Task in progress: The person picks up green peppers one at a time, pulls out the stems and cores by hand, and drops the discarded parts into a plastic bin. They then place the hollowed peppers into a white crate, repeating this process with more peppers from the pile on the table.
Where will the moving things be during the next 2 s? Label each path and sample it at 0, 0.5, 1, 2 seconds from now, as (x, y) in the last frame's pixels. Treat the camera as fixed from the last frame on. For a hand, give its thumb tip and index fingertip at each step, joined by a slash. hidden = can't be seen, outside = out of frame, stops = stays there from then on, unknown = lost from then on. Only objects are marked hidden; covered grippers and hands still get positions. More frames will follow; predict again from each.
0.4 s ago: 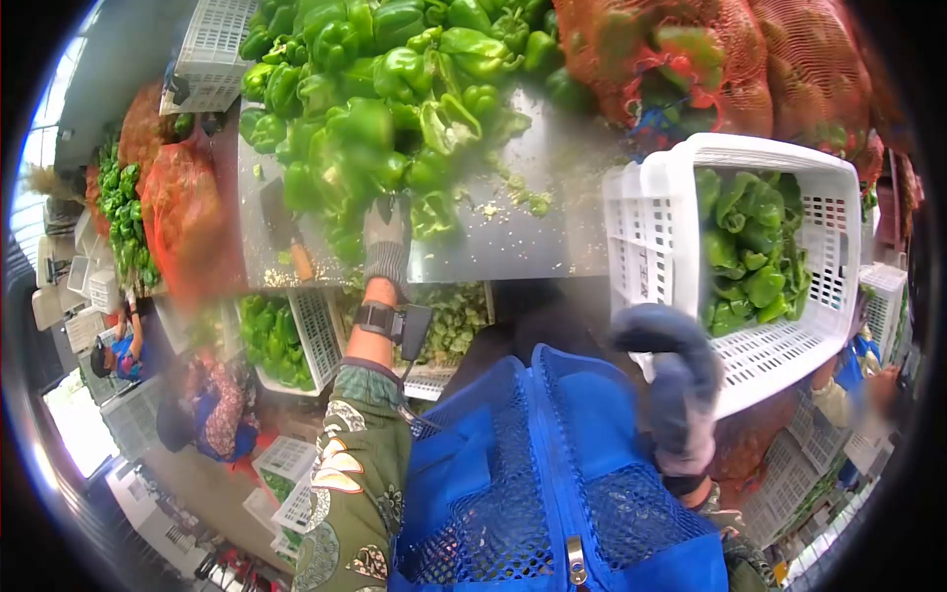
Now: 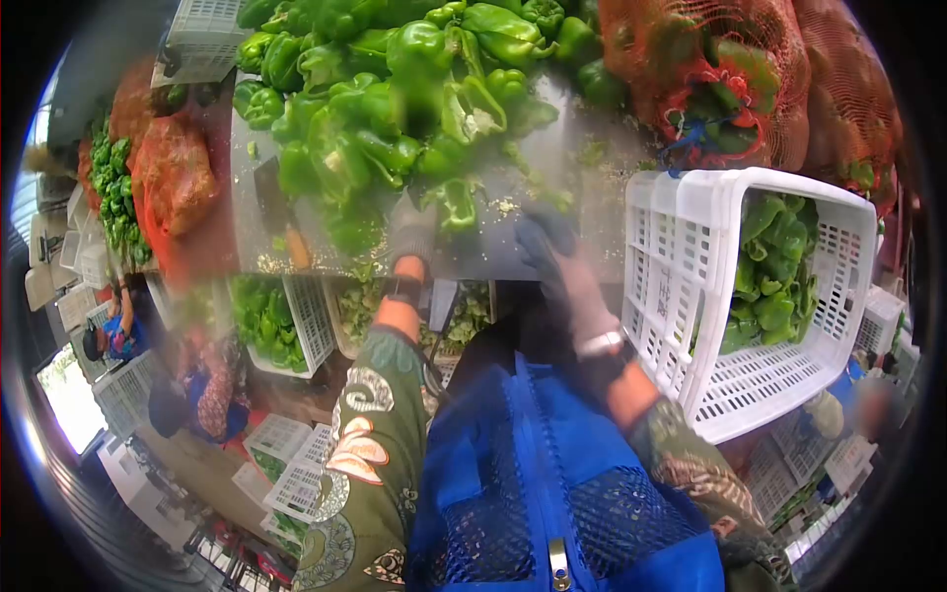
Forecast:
green bell pepper: (456, 204) (424, 216) (488, 210) hidden
left hand: (439, 200)/(420, 187) (421, 225)/(406, 189) (487, 199)/(476, 182) (609, 199)/(617, 159)
right hand: (521, 239)/(524, 214) (443, 249)/(430, 193) (506, 187)/(469, 188) (644, 311)/(616, 290)

